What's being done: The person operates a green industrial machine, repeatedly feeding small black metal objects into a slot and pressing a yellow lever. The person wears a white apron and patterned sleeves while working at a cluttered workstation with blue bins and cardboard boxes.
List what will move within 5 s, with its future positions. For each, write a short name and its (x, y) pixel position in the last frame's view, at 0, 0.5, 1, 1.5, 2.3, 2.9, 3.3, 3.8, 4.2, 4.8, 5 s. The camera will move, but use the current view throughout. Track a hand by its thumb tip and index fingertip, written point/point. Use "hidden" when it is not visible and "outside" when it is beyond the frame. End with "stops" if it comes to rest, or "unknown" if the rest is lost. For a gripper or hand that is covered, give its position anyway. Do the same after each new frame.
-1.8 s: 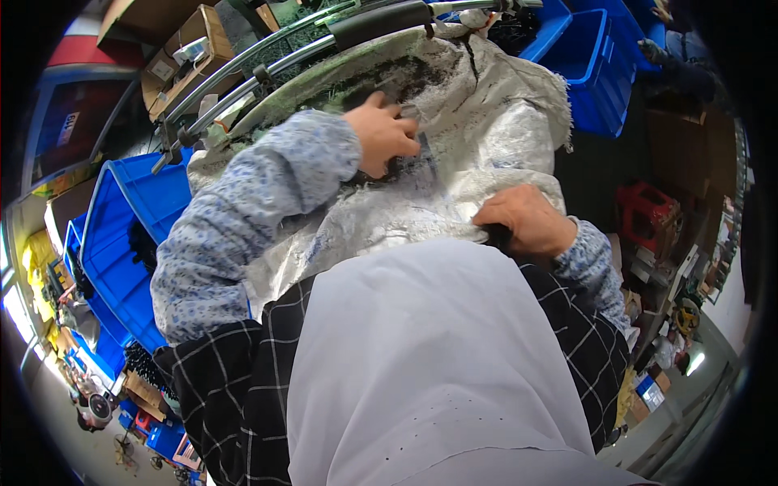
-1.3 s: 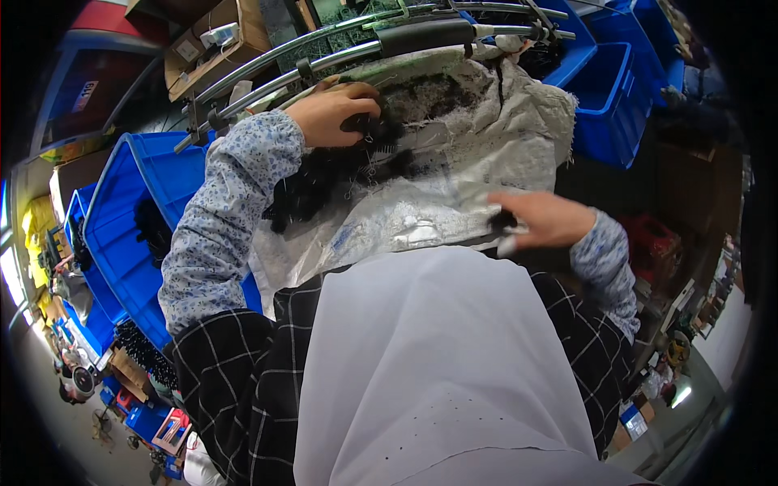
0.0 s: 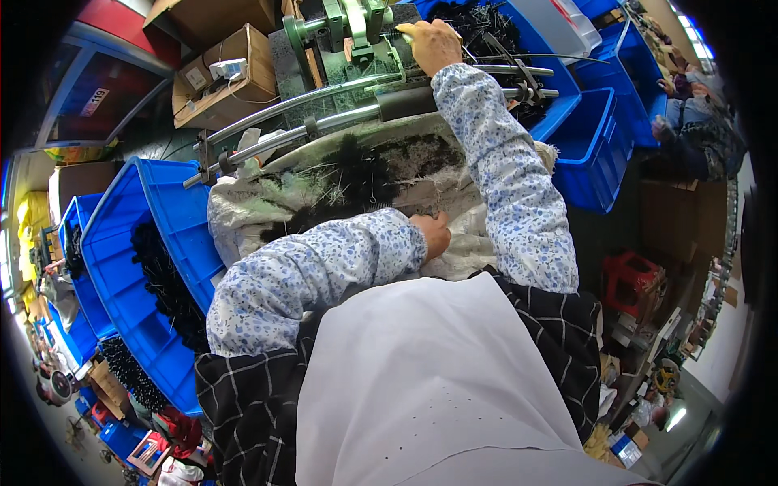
sliding carriage with black grip: (416, 103) (416, 103) (388, 105) (415, 98) (415, 98) (415, 98) (359, 111) (416, 98) stops
black wire-stem brush: (396, 40) (390, 38) (378, 39) hidden hidden hidden hidden hidden hidden hidden hidden
black wire-stem brush: hidden (355, 206) (306, 164) (351, 143) (396, 34) (403, 36) (357, 48) (409, 35) hidden hidden hidden
black wire-stem brush: hidden hidden hidden hidden (361, 170) (335, 142) (332, 138) (341, 125) (374, 109) (392, 42) (392, 33)
left hand: (427, 244)/(433, 232) (357, 217)/(362, 195) (305, 176)/(307, 153) (346, 155)/(351, 131) (357, 179)/(364, 160) (333, 157)/(332, 131) (328, 152)/(328, 126) (337, 138)/(337, 116) (362, 121)/(358, 97) (358, 160)/(354, 143) (360, 162)/(357, 137)
right hand: (409, 37)/(401, 27) (409, 47)/(411, 31) (402, 47)/(403, 36) (465, 19)/(465, 17) (412, 43)/(405, 31) (420, 46)/(423, 31) (375, 51)/(378, 42) (436, 29)/(436, 32) (384, 112)/(379, 93) (411, 41)/(400, 35) (414, 40)/(402, 33)

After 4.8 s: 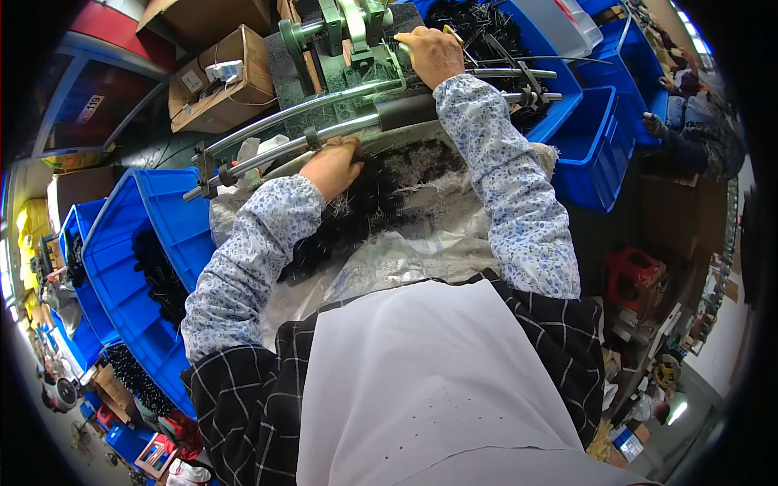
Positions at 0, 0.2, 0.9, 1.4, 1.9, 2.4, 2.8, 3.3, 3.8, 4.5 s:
sliding carriage with black grip: (416, 109) (416, 109) (414, 110) (382, 118) (414, 111) stops
black wire-stem brush: (391, 44) (391, 34) (394, 34) (370, 42) hidden hidden hidden hidden hidden hidden
black wire-stem brush: hidden (356, 155) (333, 155) (326, 144) (353, 128) (401, 48) (393, 49) (390, 46) (400, 35) (395, 38)
black wire-stem brush: hidden hidden hidden hidden hidden hidden (383, 183) (332, 169) (329, 161) (330, 146)
left hand: (359, 166)/(355, 148) (361, 169)/(357, 142) (342, 171)/(339, 143) (323, 159)/(322, 130) (353, 141)/(359, 116) (378, 177)/(375, 146) (379, 192)/(383, 169) (341, 181)/(340, 161) (337, 173)/(336, 153) (325, 159)/(325, 136)
right hand: (411, 42)/(400, 37) (414, 41)/(402, 34) (415, 49)/(419, 32) (396, 49)/(398, 42) (470, 24)/(470, 20) (418, 46)/(410, 36) (413, 43)/(405, 34) (410, 41)/(402, 31) (416, 47)/(419, 29) (418, 39)/(419, 31)

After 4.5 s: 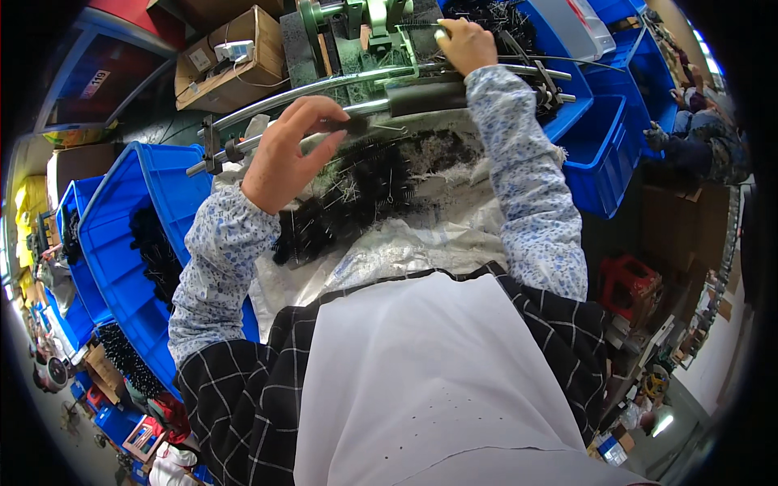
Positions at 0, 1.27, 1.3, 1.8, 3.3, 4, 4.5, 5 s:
sliding carriage with black grip: (428, 97) (428, 100) (428, 100) (407, 104) (432, 98) (432, 98) (367, 106) (445, 94)
black wire-stem brush: (346, 125) (407, 29) (406, 25) (399, 30) hidden hidden hidden hidden
black wire-stem brush: hidden (368, 151) (369, 151) (371, 161) (418, 33) (420, 20) (375, 34) (429, 25)
black wire-stem brush: hidden hidden hidden hidden hidden (406, 149) (408, 165) (379, 123)
left hand: (340, 138)/(342, 115) (368, 164)/(367, 145) (368, 164)/(369, 145) (366, 173)/(367, 153) (408, 157)/(399, 140) (409, 169)/(405, 136) (411, 180)/(420, 158) (376, 136)/(380, 115)
right hand: (438, 30)/(440, 22) (426, 31)/(417, 21) (425, 30)/(416, 19) (422, 40)/(425, 24) (442, 37)/(434, 28) (439, 35)/(444, 18) (393, 41)/(396, 29) (455, 24)/(456, 22)

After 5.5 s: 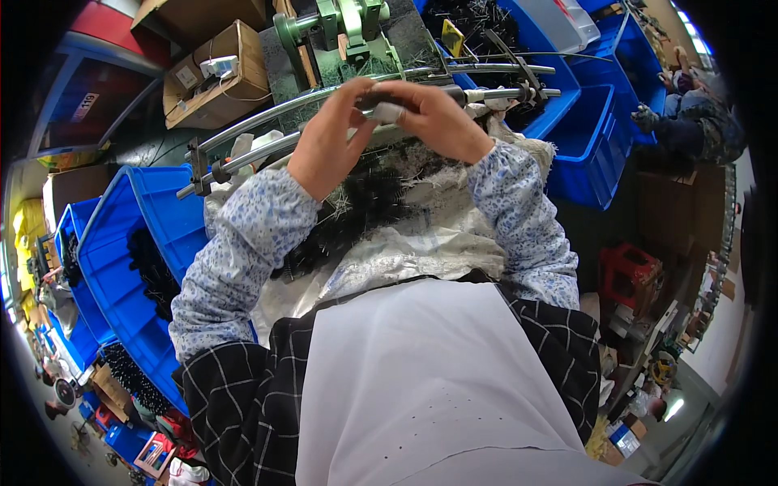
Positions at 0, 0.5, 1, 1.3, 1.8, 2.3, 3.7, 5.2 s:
sliding carriage with black grip: (423, 98) (423, 98) (423, 98) (373, 114) (407, 106) (417, 103) stops
black wire-stem brush: (377, 101) (387, 34) (401, 27) (363, 40) (397, 32) hidden hidden hidden
black wire-stem brush: hidden hidden (337, 176) (335, 170) (331, 143) (384, 109) (379, 21) hidden
black wire-stem brush: hidden hidden hidden hidden hidden hidden (361, 160) (376, 106)
left hand: (370, 129)/(369, 92) (351, 204)/(359, 188) (340, 192)/(343, 171) (339, 186)/(341, 164) (319, 157)/(326, 131) (372, 122)/(372, 101) (363, 173)/(362, 153) (375, 117)/(380, 96)
right hand: (387, 106)/(374, 87) (412, 36)/(399, 27) (417, 40)/(421, 21) (384, 46)/(387, 36) (414, 38)/(417, 28) (457, 35)/(454, 24) (399, 36)/(390, 23) (408, 92)/(398, 71)

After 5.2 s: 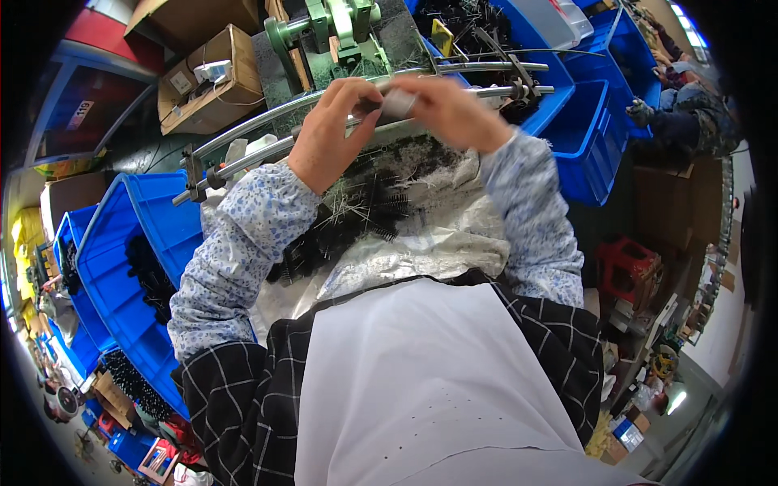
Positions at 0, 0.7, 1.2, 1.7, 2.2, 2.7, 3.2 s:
sliding carriage with black grip: (416, 101) (416, 101) (416, 101) (362, 116) (409, 104) stops
black wire-stem brush: (370, 107) (380, 33) (388, 31) (355, 41) hidden hidden hidden
black wire-stem brush: hidden (379, 180) (342, 161) (332, 148) (369, 121) (401, 55) (380, 35)
left hand: (369, 118)/(373, 97) (373, 193)/(375, 175) (345, 173)/(346, 153) (337, 160)/(338, 137) (361, 129)/(362, 107) (370, 153)/(374, 126) (363, 181)/(369, 163)
right hand: (401, 92)/(392, 71) (400, 37)/(390, 28) (409, 44)/(413, 26) (380, 48)/(382, 33) (454, 21)/(453, 10) (414, 66)/(412, 53) (402, 40)/(392, 30)

